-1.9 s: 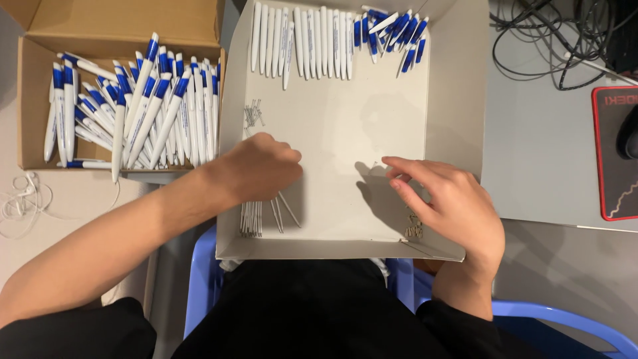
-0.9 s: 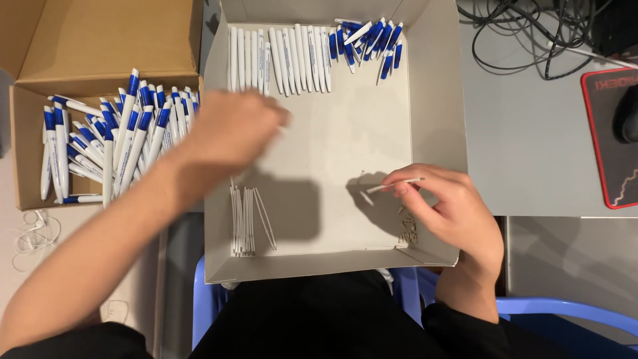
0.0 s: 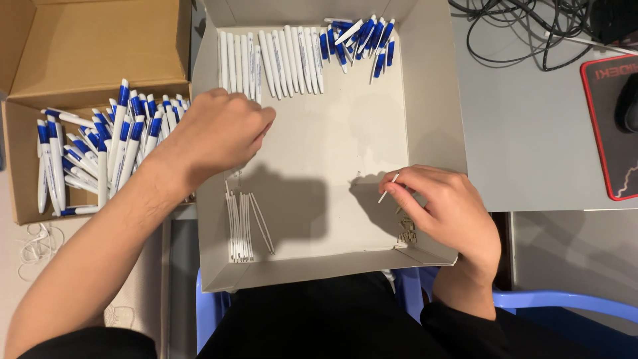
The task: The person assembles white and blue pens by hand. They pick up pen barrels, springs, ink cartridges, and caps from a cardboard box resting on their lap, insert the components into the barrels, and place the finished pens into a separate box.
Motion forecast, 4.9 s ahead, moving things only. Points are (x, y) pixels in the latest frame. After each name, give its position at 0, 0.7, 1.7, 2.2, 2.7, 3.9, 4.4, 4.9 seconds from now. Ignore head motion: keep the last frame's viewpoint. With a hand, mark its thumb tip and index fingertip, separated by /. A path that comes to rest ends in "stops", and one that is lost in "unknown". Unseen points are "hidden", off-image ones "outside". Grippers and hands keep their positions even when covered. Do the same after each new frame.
thin white ink cartridge: (389, 187) (385, 190) (399, 164) (336, 145) (330, 153) (337, 194) (350, 174) (353, 164)
small metal spring: hidden hidden (277, 124) (303, 159) (301, 173) (313, 208) (314, 183) (321, 171)
left hand: (256, 126)/(251, 135) (233, 128)/(243, 127) (273, 136)/(277, 127) (301, 163)/(292, 158) (285, 181)/(299, 180) (311, 217)/(310, 233) (308, 191)/(315, 200) (318, 177)/(320, 181)
right hand: (389, 184)/(394, 200) (387, 186)/(389, 198) (393, 169)/(375, 172) (314, 158)/(325, 165) (317, 166)/(321, 157) (322, 206)/(326, 208) (323, 182)/(321, 182) (333, 166)/(327, 178)

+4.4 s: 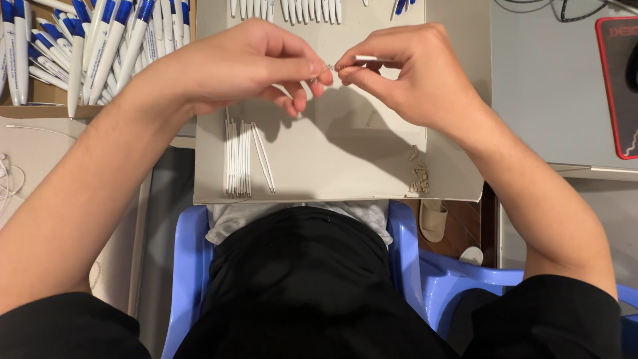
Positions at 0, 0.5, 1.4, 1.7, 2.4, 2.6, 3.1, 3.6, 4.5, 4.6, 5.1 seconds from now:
thin white ink cartridge: (374, 60) (377, 51) (383, 40) (389, 30) (394, 33) (387, 37) (391, 41) (368, 36) (360, 54) (362, 56) (356, 35)
small metal spring: (331, 68) (339, 59) (342, 53) (348, 49) (351, 46) (352, 50) (355, 60) (334, 19) (353, 44) (359, 49) (348, 29)
small metal spring: hidden hidden hidden hidden (291, 55) (297, 92) (278, 175) stops
small metal spring: hidden hidden hidden hidden hidden hidden (351, 59) (315, 73) stops
left hand: (325, 70)/(330, 93) (336, 63)/(335, 75) (332, 58)/(334, 79) (330, 59)/(332, 81) (297, 65)/(294, 77) (288, 79)/(285, 87) (360, 77)/(350, 54) (335, 3)/(323, 20) (350, 47)/(350, 56) (355, 48)/(353, 48) (359, 36)/(350, 35)
right hand: (341, 70)/(339, 71) (354, 52)/(344, 71) (354, 45)/(346, 59) (366, 32)/(347, 53) (353, 38)/(352, 49) (357, 47)/(354, 56) (354, 55)/(354, 60) (361, 42)/(339, 67) (350, 58)/(328, 82) (348, 63)/(337, 72) (363, 38)/(365, 66)

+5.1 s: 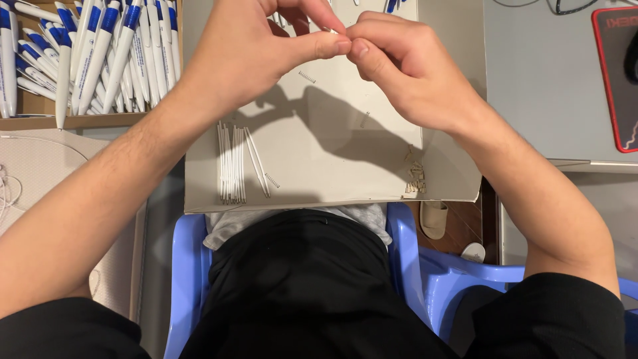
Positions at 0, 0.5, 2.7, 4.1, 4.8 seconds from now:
thin white ink cartridge: (346, 38) (356, 13) (355, 14) hidden hidden
white pen barrel: hidden (269, 12) outside (315, 48) (282, 50)
small metal spring: (337, 33) (346, 2) (344, 7) hidden hidden
left hand: (349, 39)/(339, 39) (339, 29)/(314, 11) outside/(231, 1) (293, 75)/(299, 76) (286, 73)/(285, 67)
right hand: (352, 42)/(356, 69) (365, 26)/(360, 29) (367, 22)/(356, 29) (363, 23)/outside (418, 148)/(438, 144)

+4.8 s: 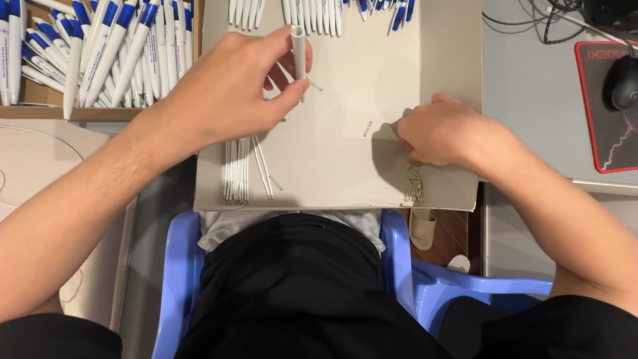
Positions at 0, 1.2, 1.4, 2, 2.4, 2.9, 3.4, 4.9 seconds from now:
white pen barrel: (300, 60) (326, 113) (326, 111) (327, 114) (326, 113) (327, 109) (325, 111) (326, 116)
blue and white pen cap: (398, 18) (398, 18) (398, 18) (398, 18) (398, 18) (398, 18) (398, 26) (363, 92)
small brass pen insert: (409, 164) (354, 75) (344, 93) (334, 102) (335, 100) (338, 95) (337, 99) hidden
left hand: (301, 81)/(300, 76) (321, 131)/(307, 135) (321, 129)/(303, 134) (324, 131)/(304, 135) (323, 128)/(301, 134) (322, 125)/(297, 130) (321, 128)/(300, 132) (325, 130)/(306, 133)
right hand: (415, 159)/(434, 156) (362, 74)/(365, 72) (350, 90)/(351, 89) (340, 101)/(339, 102) (337, 103)/(337, 103) outside (421, 21)/(392, 24) (358, 95)/(350, 88)

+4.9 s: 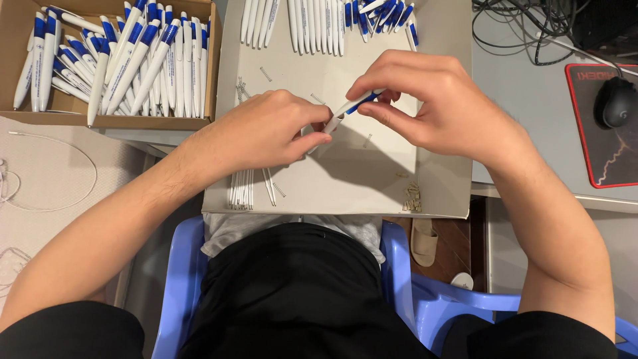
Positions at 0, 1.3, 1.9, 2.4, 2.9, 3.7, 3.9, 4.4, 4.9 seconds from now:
white pen barrel: (329, 127) (321, 114) (324, 110) (328, 119) (328, 113) (333, 115) (339, 107) (329, 73) (328, 76)
blue and white pen cap: (361, 102) (364, 112) (366, 110) (359, 118) (365, 111) (360, 106) (359, 92) (362, 48) (363, 55)
left hand: (327, 139)/(310, 142) (329, 127)/(337, 103) (328, 117)/(338, 103) (333, 129)/(346, 107) (329, 118)/(337, 109) (332, 116)/(317, 113) (331, 106)/(319, 102) (326, 84)/(341, 59) (324, 84)/(320, 92)
right hand: (358, 106)/(351, 100) (359, 116)/(352, 119) (358, 121)/(356, 106) (360, 112)/(360, 133) (357, 121)/(356, 115) (359, 129)/(353, 109) (364, 116)/(362, 108) (364, 89)/(356, 64) (368, 87)/(364, 77)

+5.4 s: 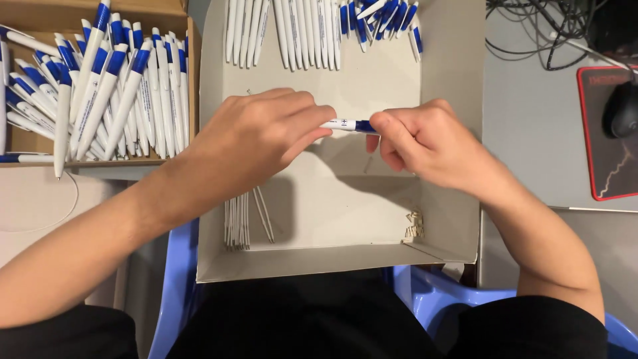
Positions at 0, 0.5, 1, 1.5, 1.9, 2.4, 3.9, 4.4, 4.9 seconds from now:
blue and white pen cap: (367, 127) (369, 123) (376, 131) (385, 122) (386, 121) (378, 127) hidden hidden hidden
left hand: (326, 134)/(316, 126) (322, 130)/(335, 116) (327, 135)/(329, 127) (324, 136)/(333, 123) (322, 134)/(337, 119) (327, 144)/(329, 123) (167, 33)/(180, 34) unknown
right hand: (375, 117)/(404, 168) (378, 116)/(378, 142) (385, 119)/(383, 143) (379, 131)/(381, 123) (373, 134)/(369, 117) (370, 129)/(370, 124) (366, 133)/(357, 134) (367, 143)/(368, 150) (369, 142)/(368, 151)

